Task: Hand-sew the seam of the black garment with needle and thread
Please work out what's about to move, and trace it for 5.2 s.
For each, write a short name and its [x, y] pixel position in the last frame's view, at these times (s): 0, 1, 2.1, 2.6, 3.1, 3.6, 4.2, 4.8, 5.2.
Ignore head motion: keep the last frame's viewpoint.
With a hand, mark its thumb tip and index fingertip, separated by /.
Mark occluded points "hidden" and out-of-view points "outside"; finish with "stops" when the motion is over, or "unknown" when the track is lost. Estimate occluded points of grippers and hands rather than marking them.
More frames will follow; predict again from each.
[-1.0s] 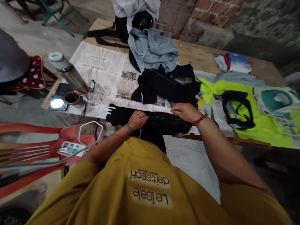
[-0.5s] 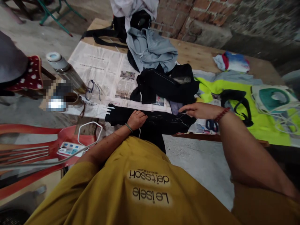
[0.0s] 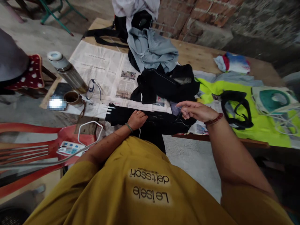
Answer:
needle with white thread: [179, 112] [169, 124] [154, 113] [152, 116] [151, 115] [149, 113] stops
left hand: [146, 118]/[147, 118] [166, 127]/[168, 114] [147, 119]/[149, 115] [146, 118]/[147, 119] [146, 117]/[147, 117] [148, 114]/[147, 115] [148, 115]/[148, 115] [146, 121]/[147, 118] [145, 118]/[145, 118]
right hand: [182, 109]/[175, 107] [173, 122]/[169, 114] [157, 114]/[154, 115] [156, 117]/[152, 117] [155, 116]/[152, 117] [153, 114]/[150, 116] stops

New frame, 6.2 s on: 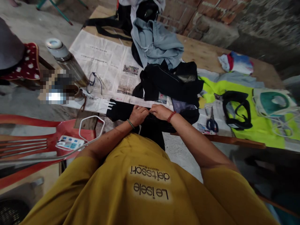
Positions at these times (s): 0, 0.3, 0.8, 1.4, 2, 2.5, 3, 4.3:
needle with white thread: [149, 111] [149, 108] [149, 107] [151, 108] [150, 107] [160, 99] [173, 111] [168, 102]
right hand: [152, 112]/[149, 114] [152, 109]/[148, 107] [151, 108]/[148, 105] [152, 108]/[153, 110] [150, 106]/[151, 108] [163, 95]/[159, 93] [176, 112]/[175, 115] [168, 100]/[166, 102]

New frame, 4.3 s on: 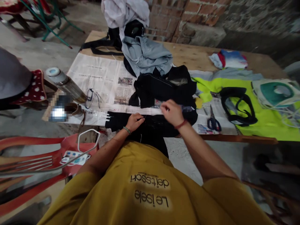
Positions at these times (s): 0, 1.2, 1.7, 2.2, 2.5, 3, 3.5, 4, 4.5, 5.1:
black garment with white stripes: [151, 124] [145, 127] stops
needle with white thread: [161, 108] [146, 121] [146, 121] [145, 120] [145, 121] [145, 121] [145, 120] [145, 118] [143, 117] [145, 115]
right hand: [161, 107]/[159, 108] [148, 124]/[146, 124] [148, 123]/[147, 123] [147, 122]/[146, 124] [146, 122]/[146, 124] [148, 121]/[148, 124] [147, 121]/[147, 124] [146, 118]/[145, 118] [144, 118]/[142, 119] [147, 113]/[145, 113]

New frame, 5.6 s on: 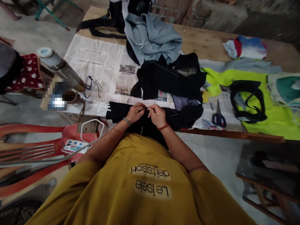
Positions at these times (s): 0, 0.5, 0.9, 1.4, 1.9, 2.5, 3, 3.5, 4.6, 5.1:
black garment with white stripes: [148, 121] [150, 120] [150, 119] [150, 118] [152, 118] [152, 119] [153, 118] stops
needle with white thread: [147, 108] [150, 108] [152, 106] [149, 106] [158, 103] [151, 137] [167, 116] [169, 118] [169, 116] [168, 115]
left hand: [144, 110]/[145, 112] [143, 110]/[145, 112] [145, 113]/[147, 105] [144, 111]/[145, 100] [143, 111]/[145, 101] [140, 116]/[144, 111] [136, 114]/[139, 114] [137, 117]/[140, 110] [144, 112]/[145, 112] [146, 113]/[149, 113]
right hand: [148, 108]/[147, 109] [155, 99]/[152, 100] [156, 99]/[153, 100] [151, 109]/[148, 108] [160, 103]/[156, 105] [155, 139]/[148, 139] [169, 116]/[164, 116] [171, 120]/[166, 117] [172, 117]/[167, 115] [171, 117]/[167, 115]

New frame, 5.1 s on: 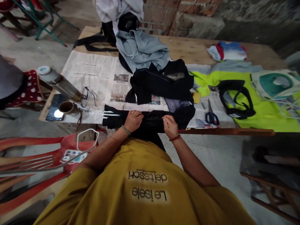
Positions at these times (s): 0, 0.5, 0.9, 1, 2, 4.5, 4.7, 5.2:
needle with white thread: [162, 117] [161, 117] [161, 118] [164, 117] [188, 146] [231, 121] [176, 120] [166, 118]
right hand: [164, 119]/[161, 118] [164, 118]/[160, 118] [164, 117]/[161, 118] [170, 117]/[166, 116] [200, 143]/[195, 141] [245, 110]/[236, 109] [180, 121]/[177, 120] [168, 118]/[165, 119]

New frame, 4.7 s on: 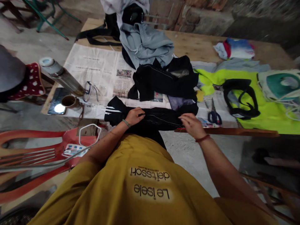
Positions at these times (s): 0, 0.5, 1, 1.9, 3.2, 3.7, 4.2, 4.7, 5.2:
needle with white thread: [179, 117] [168, 115] [163, 115] [144, 117] stops
right hand: [182, 119]/[179, 118] [171, 115]/[167, 116] [166, 117]/[162, 114] [145, 119]/[142, 120] stops

